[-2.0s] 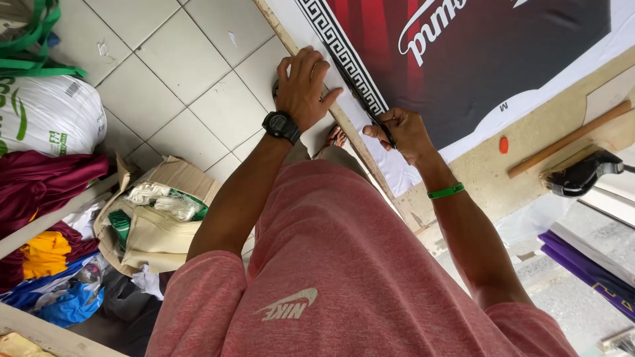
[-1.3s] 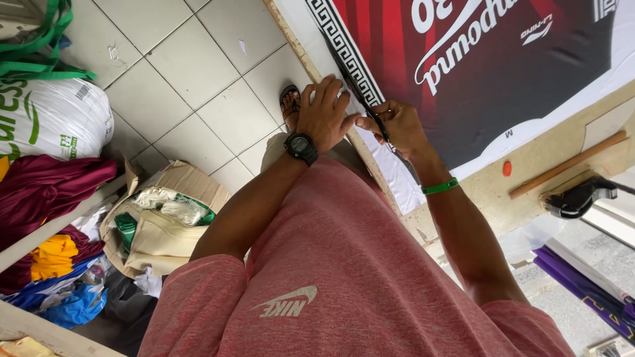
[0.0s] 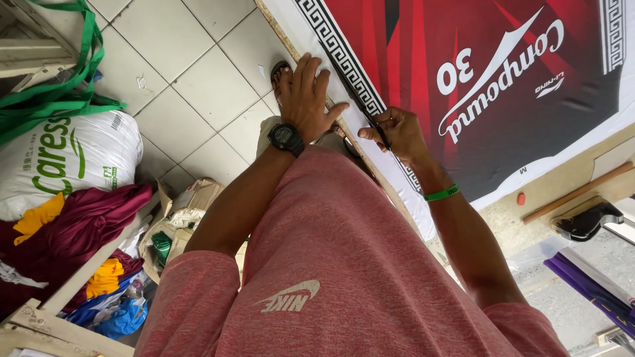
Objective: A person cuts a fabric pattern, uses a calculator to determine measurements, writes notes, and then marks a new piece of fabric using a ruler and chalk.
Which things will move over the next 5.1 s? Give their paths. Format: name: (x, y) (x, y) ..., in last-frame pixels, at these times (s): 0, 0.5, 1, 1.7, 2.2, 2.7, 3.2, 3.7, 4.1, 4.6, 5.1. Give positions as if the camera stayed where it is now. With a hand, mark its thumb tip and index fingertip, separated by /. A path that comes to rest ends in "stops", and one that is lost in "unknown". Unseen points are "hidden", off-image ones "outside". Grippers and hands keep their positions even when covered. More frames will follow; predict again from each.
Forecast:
black scissors: (365, 112) (347, 85) (340, 72) (319, 41) (301, 15) outside outside outside hidden hidden hidden
left hand: (349, 103)/(326, 75) (345, 102)/(327, 74) (342, 101)/(327, 78) (291, 17)/outside (289, 12)/outside (288, 19)/outside (281, 3)/outside (114, 86)/(108, 81) outside outside unknown
right hand: (360, 132)/(375, 127) (338, 99)/(357, 97) (335, 88)/(344, 78) (310, 58)/(335, 58) (286, 27)/(313, 26) (273, 9)/(302, 10) (426, 15)/outside outside/(442, 16) outside outside unknown

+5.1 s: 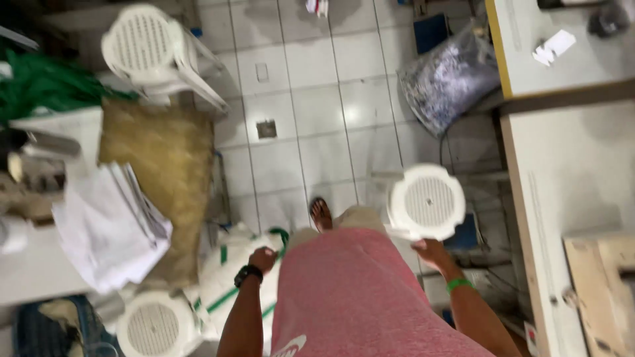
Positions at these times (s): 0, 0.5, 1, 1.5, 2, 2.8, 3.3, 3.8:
left hand: (286, 248)/(279, 255) (259, 108)/(253, 114) outside outside outside outside unknown
right hand: (408, 243)/(413, 243) (412, 87)/(414, 96) outside outside outside unknown

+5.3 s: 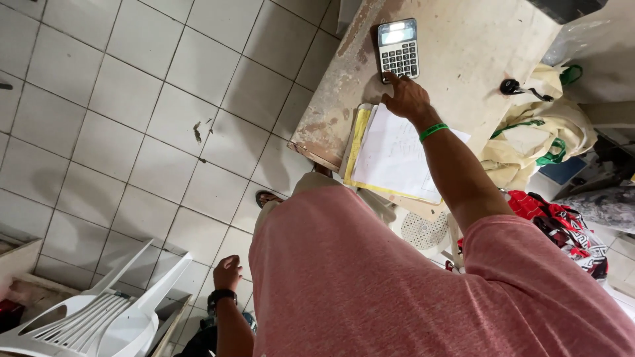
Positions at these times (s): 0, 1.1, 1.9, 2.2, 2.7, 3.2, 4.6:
left hand: (238, 256)/(237, 255) (249, 254)/(247, 253) (250, 249)/(245, 249) stops
right hand: (385, 95)/(386, 71) (414, 82)/(410, 53) (414, 77)/(405, 71) (411, 73)/(401, 65) (409, 71)/(395, 62) (418, 79)/(408, 71) (415, 84)/(404, 77)

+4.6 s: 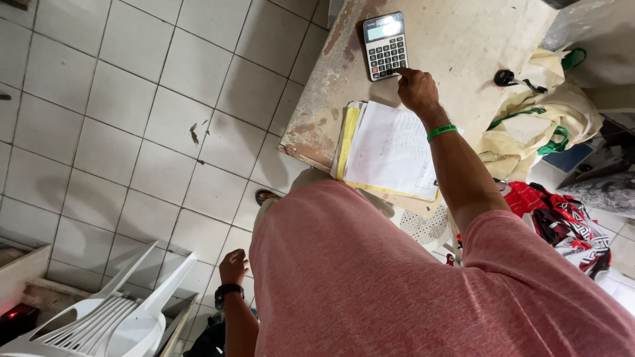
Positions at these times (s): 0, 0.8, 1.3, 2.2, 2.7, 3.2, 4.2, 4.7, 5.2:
right hand: (403, 79)/(392, 71) (397, 78)/(387, 71) (396, 64)/(385, 52) (417, 71)/(406, 57) (415, 67)/(403, 56) (411, 69)/(398, 57) (389, 79)/(378, 71) (412, 79)/(399, 69) (409, 82)/(394, 70)

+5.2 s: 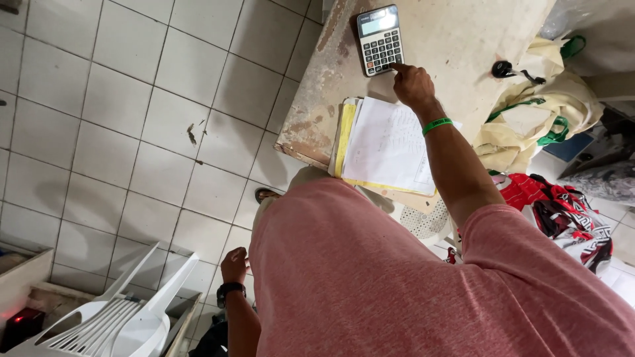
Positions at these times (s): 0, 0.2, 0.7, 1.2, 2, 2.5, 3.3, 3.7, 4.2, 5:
silver calculator: (380, 41) (380, 41) (380, 41) (380, 41) (380, 40) (421, 4) stops
left hand: (245, 250)/(244, 247) (249, 251)/(247, 248) (248, 246)/(244, 245) (252, 242)/(247, 243) (247, 248)/(246, 246) (249, 251)/(248, 248) (244, 233)/(245, 232) (245, 228)/(247, 225) (242, 222)/(242, 221) (252, 232)/(253, 229)
right hand: (405, 74)/(389, 62) (402, 75)/(388, 69) (396, 82)/(386, 78) (399, 82)/(390, 77) (359, 72)/(403, 48) (389, 31)/(432, 28) (392, 80)/(406, 62) (388, 92)/(401, 76) (390, 71)/(408, 41) (383, 56)/(395, 16)

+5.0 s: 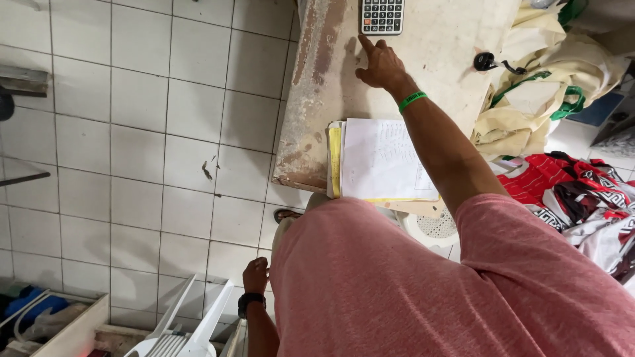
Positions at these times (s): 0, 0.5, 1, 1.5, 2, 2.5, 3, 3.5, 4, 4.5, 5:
silver calculator: (382, 8) (381, 0) (371, 42) stops
right hand: (356, 74)/(360, 34) (354, 30)/(416, 2) (349, 83)/(388, 41) (351, 81)/(372, 46) (351, 78)/(370, 47) (376, 77)/(393, 54) (406, 69)/(392, 59) (400, 61)/(385, 53) (387, 53)/(376, 52) (379, 74)/(365, 65) (388, 74)/(374, 63)

